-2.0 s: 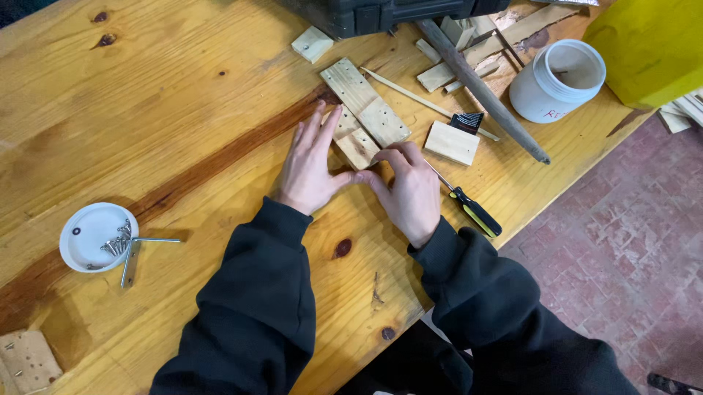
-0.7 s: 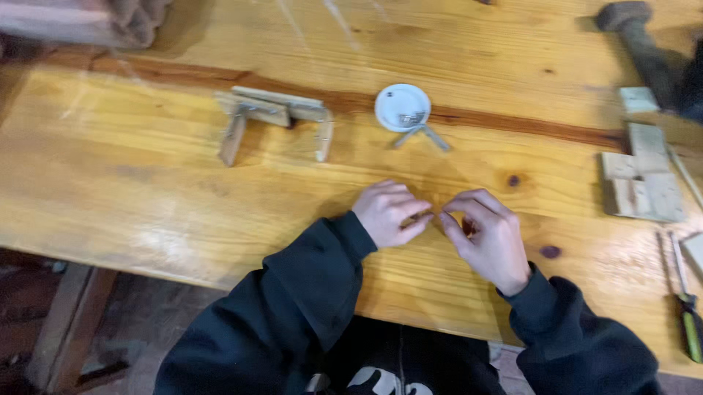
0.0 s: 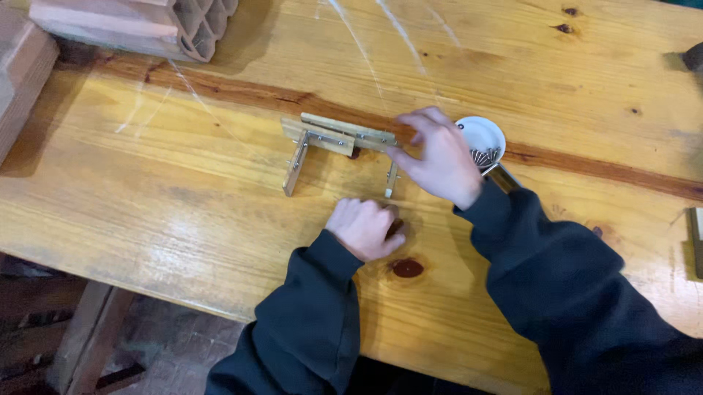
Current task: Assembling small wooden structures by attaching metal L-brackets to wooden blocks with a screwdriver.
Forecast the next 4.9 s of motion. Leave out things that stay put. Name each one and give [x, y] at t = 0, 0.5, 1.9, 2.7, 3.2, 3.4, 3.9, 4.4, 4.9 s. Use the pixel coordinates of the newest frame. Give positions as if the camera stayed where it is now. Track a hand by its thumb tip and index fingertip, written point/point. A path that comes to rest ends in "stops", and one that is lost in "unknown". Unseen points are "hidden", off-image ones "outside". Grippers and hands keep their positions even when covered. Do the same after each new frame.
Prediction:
L-shaped wooden assembly with metal bracket: [373, 139] [373, 134] [632, 261] [632, 263] [632, 263] [632, 263] [618, 247] [590, 229] [591, 231]
black and yellow screwdriver: outside outside outside outside outside [656, 381] [613, 333] [598, 317] [612, 317]
left hand: [402, 235]/[385, 223] [399, 224]/[391, 215] [633, 271]/[650, 252] outside [701, 368]/outside [636, 277]/[631, 253] [579, 252]/[580, 236] [550, 243]/[550, 228] [551, 248]/[553, 233]
right hand: [391, 150]/[397, 122] [393, 138]/[384, 126] [678, 279]/[683, 256] outside outside [668, 393]/[655, 361] [627, 339]/[607, 316] [613, 323]/[589, 301] [620, 328]/[621, 300]

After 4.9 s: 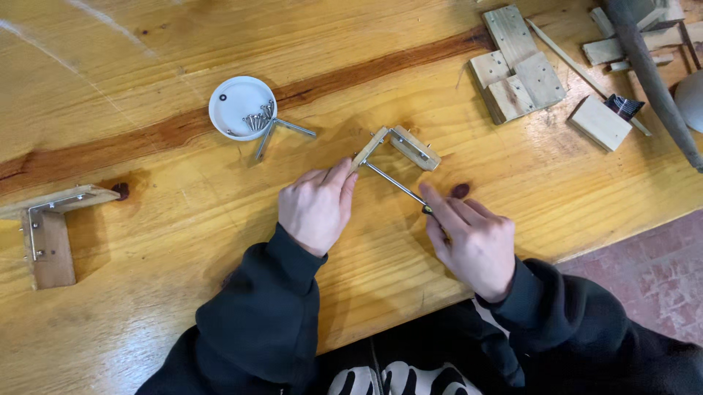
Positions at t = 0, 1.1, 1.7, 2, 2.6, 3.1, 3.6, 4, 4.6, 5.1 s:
L-shaped wooden assembly with metal bracket: [378, 139] [353, 130] [349, 130] [350, 130] [349, 130] stops
black and yellow screwdriver: [427, 207] [408, 193] [404, 193] [407, 193] [407, 193] [405, 194] [406, 192] stops
small silver screw: [365, 162] [344, 155] stops
left hand: [352, 177]/[349, 161] [331, 166]/[325, 156] [327, 165]/[321, 153] [328, 166]/[322, 152] [328, 165]/[323, 147] [328, 167]/[323, 149] [329, 166]/[321, 149] [327, 166]/[323, 145] [330, 168]/[326, 152] [332, 163]/[326, 146]
right hand: [434, 215]/[422, 192] [416, 196]/[406, 202] [406, 203]/[407, 186] [420, 194]/[409, 195] [411, 200]/[410, 186] [412, 199]/[409, 187] [411, 199]/[411, 183] [412, 201]/[411, 185] [413, 203]/[414, 184] [414, 201]/[415, 179]

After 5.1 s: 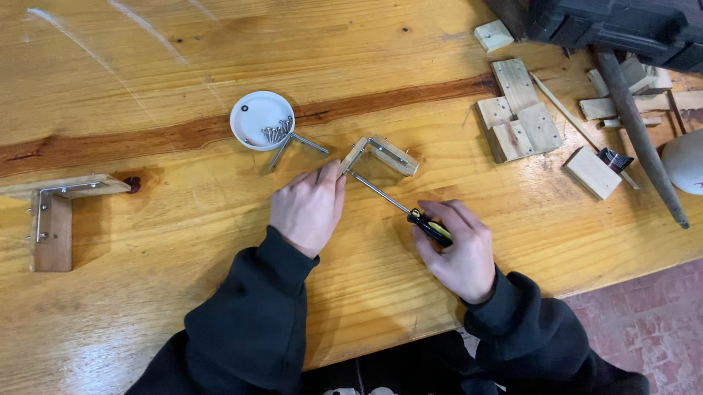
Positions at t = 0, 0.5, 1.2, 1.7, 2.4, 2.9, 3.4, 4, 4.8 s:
L-shaped wooden assembly with metal bracket: [361, 147] [360, 148] [362, 147] [360, 146] [360, 145] [361, 146] [360, 148] [359, 148] [355, 164]
black and yellow screwdriver: [414, 216] [412, 218] [414, 216] [414, 217] [415, 215] [413, 220] [477, 225] [486, 222] [486, 222]
small silver screw: [349, 172] [349, 173] [344, 174] [341, 173] [353, 177] [362, 186] [426, 245] [426, 245] [343, 242]
left hand: [340, 181]/[336, 165] [341, 182]/[335, 167] [339, 182]/[335, 167] [338, 182]/[334, 167] [339, 181]/[334, 167] [339, 182]/[335, 166] [340, 184]/[338, 167] [340, 185]/[336, 168] [334, 221]/[309, 174]
right hand: [416, 226]/[419, 205] [416, 226]/[417, 208] [418, 222]/[417, 210] [413, 225]/[419, 212] [417, 219]/[418, 214] [412, 225]/[417, 214] [473, 230]/[481, 219] [419, 227]/[424, 215] [375, 207]/[371, 201]

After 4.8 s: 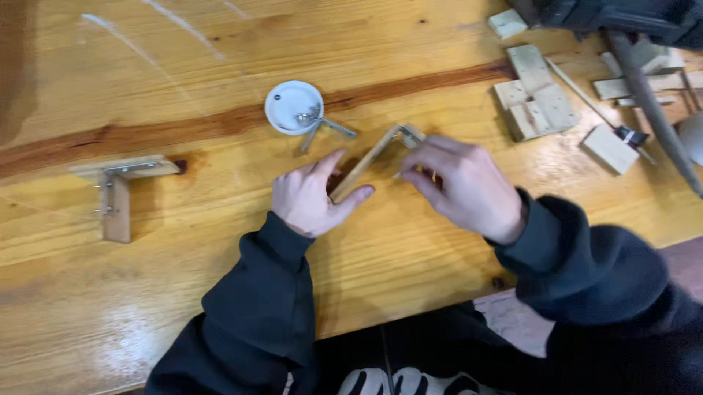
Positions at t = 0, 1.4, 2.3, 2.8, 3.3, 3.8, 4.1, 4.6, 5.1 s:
L-shaped wooden assembly with metal bracket: [380, 146] [388, 134] stops
black and yellow screwdriver: [506, 198] [506, 198] [509, 182] [442, 186] [441, 185] [445, 181] stops
left hand: [367, 191]/[342, 150] [394, 212]/[390, 181] [418, 171]/[408, 146] [380, 150]/[374, 139] [381, 150]/[377, 137] stops
right hand: [406, 175]/[403, 169] [414, 117]/[416, 113] [525, 189]/[519, 171] [451, 193]/[437, 187] [450, 189]/[436, 191] [448, 190]/[445, 169] [445, 192]/[447, 174] [448, 190]/[446, 181] [452, 189]/[451, 177]

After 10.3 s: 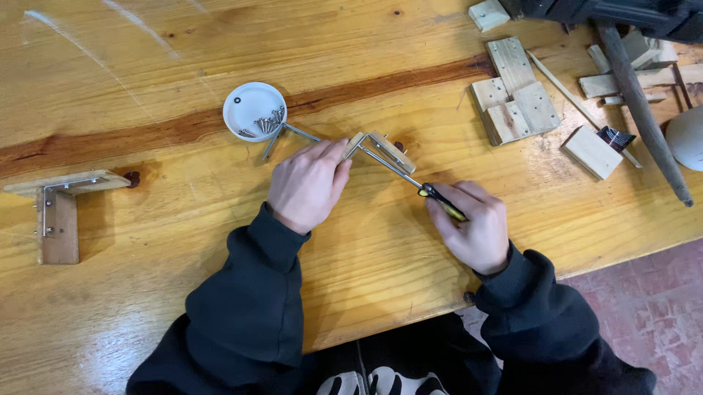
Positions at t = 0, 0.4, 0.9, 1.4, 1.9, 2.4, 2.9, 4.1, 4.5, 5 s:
left hand: [348, 162]/[347, 142] [346, 162]/[346, 142] [345, 166]/[345, 151] [345, 165]/[344, 150] [347, 168]/[346, 151] stops

